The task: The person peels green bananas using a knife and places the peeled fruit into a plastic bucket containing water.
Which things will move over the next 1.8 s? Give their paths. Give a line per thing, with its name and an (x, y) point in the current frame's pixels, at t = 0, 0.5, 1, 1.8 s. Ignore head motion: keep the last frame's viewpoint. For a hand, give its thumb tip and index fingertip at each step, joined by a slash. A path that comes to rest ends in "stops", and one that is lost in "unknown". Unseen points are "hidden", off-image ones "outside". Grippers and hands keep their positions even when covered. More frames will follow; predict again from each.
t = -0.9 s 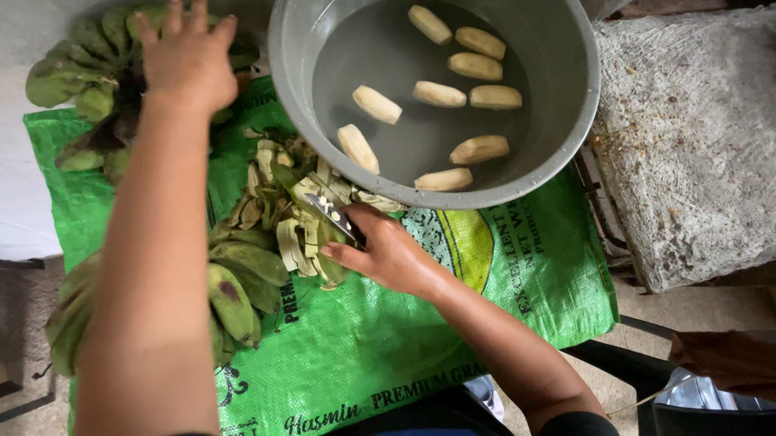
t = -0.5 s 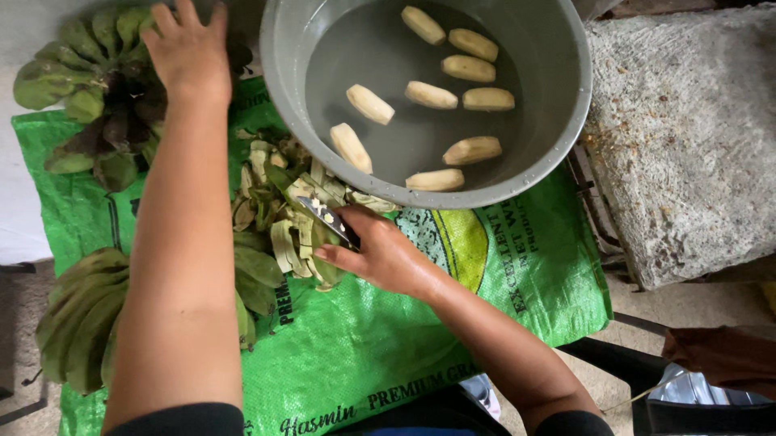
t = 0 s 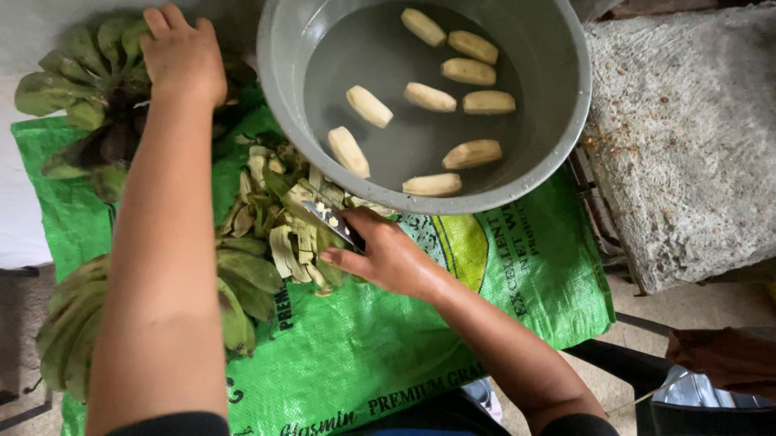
bunch of green bananas: (112, 64) (139, 83) (96, 135) (28, 120)
knife with dark handle: (337, 226) (332, 230) (326, 238) (327, 238)
left hand: (208, 83)/(199, 22) (174, 142)/(145, 39) (149, 251)/(96, 163) (19, 163)/outside

